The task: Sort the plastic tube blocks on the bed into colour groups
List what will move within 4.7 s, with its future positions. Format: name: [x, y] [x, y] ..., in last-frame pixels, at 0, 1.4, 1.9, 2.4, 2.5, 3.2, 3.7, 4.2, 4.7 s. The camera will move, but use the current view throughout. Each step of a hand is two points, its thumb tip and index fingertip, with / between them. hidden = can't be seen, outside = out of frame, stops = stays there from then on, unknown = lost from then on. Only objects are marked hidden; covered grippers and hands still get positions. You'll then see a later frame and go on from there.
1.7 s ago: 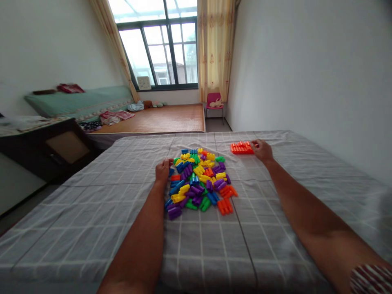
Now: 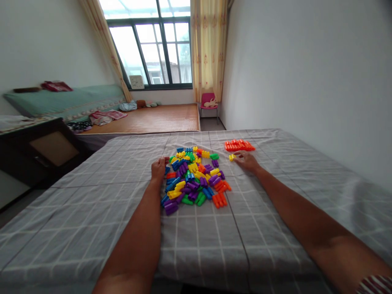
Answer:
yellow tube block: hidden [195, 165] [243, 155] [241, 158] [241, 158] [239, 160] stops
yellow tube block: [206, 154] [206, 154] [206, 154] [206, 154] [206, 154] [206, 155] [239, 148] [242, 155] hidden
left hand: [164, 156]/[169, 159] [172, 155]/[175, 155] [161, 165]/[164, 163] stops
right hand: [235, 159]/[234, 156] [197, 159]/[198, 155] [242, 154]/[245, 155] [245, 158]/[247, 156] [243, 159]/[245, 157] [212, 157]/[211, 151] [240, 146]/[241, 143] [244, 152]/[244, 152] [220, 154]/[218, 152]

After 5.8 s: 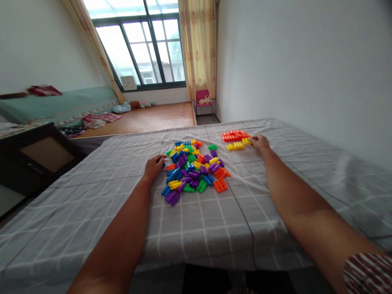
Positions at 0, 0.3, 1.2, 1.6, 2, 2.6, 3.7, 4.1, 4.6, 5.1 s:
yellow tube block: [175, 185] [175, 185] [176, 178] [227, 149] [230, 154] [232, 147] hidden hidden hidden hidden
yellow tube block: hidden hidden hidden hidden hidden hidden [173, 150] [186, 148] [189, 151] [207, 146]
yellow tube block: hidden hidden hidden hidden hidden hidden hidden hidden [181, 153] [173, 157]
left hand: [164, 159]/[167, 157] [164, 159]/[166, 157] [163, 160]/[167, 158] [164, 159]/[168, 158] [164, 159]/[167, 158] [164, 159]/[168, 158] [164, 160]/[168, 158] [164, 159]/[168, 158] [180, 158]/[180, 150] [173, 156]/[174, 152]
right hand: [248, 139]/[250, 140] [249, 142]/[250, 143] [175, 179]/[171, 175] [222, 146]/[224, 146] [233, 158]/[226, 152] [232, 147]/[228, 144] [180, 151]/[177, 152] [195, 148]/[191, 145] [195, 154]/[189, 148] [212, 147]/[208, 142]

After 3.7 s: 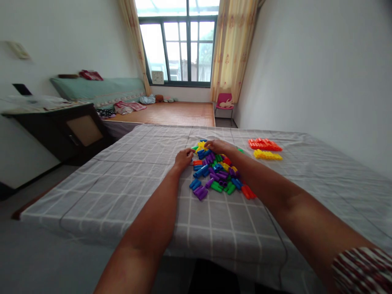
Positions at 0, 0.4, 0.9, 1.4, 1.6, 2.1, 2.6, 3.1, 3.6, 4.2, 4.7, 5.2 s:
yellow tube block: [202, 145] [216, 146] [223, 149] [239, 148] [260, 153] [262, 160] stops
yellow tube block: hidden hidden [214, 150] [206, 152] [207, 154] [206, 153] [208, 155] [217, 154] [228, 153] [226, 147] [267, 155] [269, 159]
left hand: [192, 153]/[195, 152] [191, 153]/[195, 152] [211, 154]/[211, 147] [205, 151]/[205, 148] [205, 152]/[204, 150] [203, 152]/[202, 149] [206, 153]/[205, 150] [214, 157]/[214, 148] [196, 153]/[198, 150] [194, 153]/[196, 154] stops
right hand: [207, 148]/[204, 149] [224, 148]/[220, 144] [226, 154]/[221, 146] [243, 151]/[239, 144] [262, 154]/[256, 150] [265, 164]/[264, 160] [263, 164]/[260, 158] [226, 157]/[222, 152] [228, 153]/[223, 151] [230, 150]/[227, 147] [268, 154]/[270, 153] [266, 156]/[268, 158]

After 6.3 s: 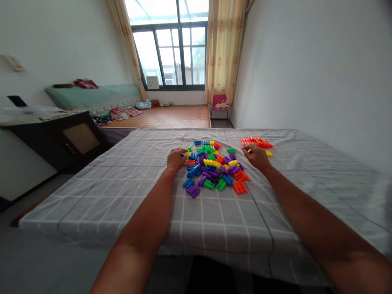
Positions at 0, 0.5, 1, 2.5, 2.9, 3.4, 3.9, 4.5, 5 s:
yellow tube block: [187, 154] [189, 151] [214, 154] [263, 159] stops
yellow tube block: hidden hidden hidden [216, 163] [228, 154] [275, 150] [269, 159] stops
left hand: [185, 157]/[188, 153] [189, 154]/[190, 150] [207, 152]/[210, 156] [193, 154]/[196, 154] [185, 152]/[188, 151] stops
right hand: [243, 151]/[243, 151] [234, 155]/[233, 154] [216, 160]/[214, 147] [219, 166]/[217, 162] [229, 151]/[227, 150] [275, 150]/[280, 150] [266, 158]/[272, 159] [250, 156]/[253, 156] [237, 163]/[232, 161]

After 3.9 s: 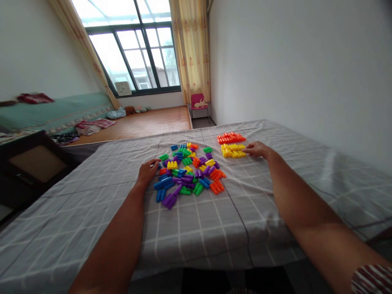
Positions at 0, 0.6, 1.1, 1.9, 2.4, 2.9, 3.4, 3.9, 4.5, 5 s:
yellow tube block: hidden hidden hidden [191, 156] [192, 156] [192, 155] [213, 149] [248, 140] [243, 143] [242, 147]
left hand: [159, 162]/[162, 161] [159, 163]/[163, 162] [159, 163]/[163, 162] [159, 164]/[163, 163] [159, 164]/[163, 163] [154, 164]/[157, 162] [153, 166]/[155, 163] [148, 173]/[150, 172] stops
right hand: [240, 153]/[245, 153] [224, 154]/[227, 153] [212, 164]/[209, 161] [202, 157]/[199, 157] [194, 157]/[193, 156] [195, 157]/[194, 152] [214, 151]/[216, 146] [247, 141]/[247, 140] [246, 143]/[247, 142] [245, 143]/[243, 147]

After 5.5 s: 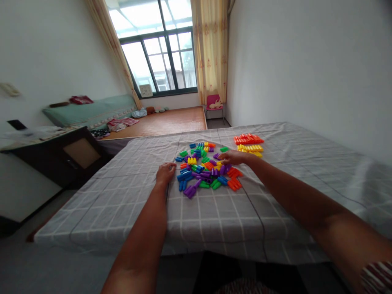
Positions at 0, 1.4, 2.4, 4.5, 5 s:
yellow tube block: [219, 165] [252, 148] stops
yellow tube block: hidden hidden [217, 168] [202, 163] hidden
right hand: [221, 162]/[218, 155] [255, 146]/[254, 144] [218, 170]/[218, 168] [206, 167]/[206, 167] unknown

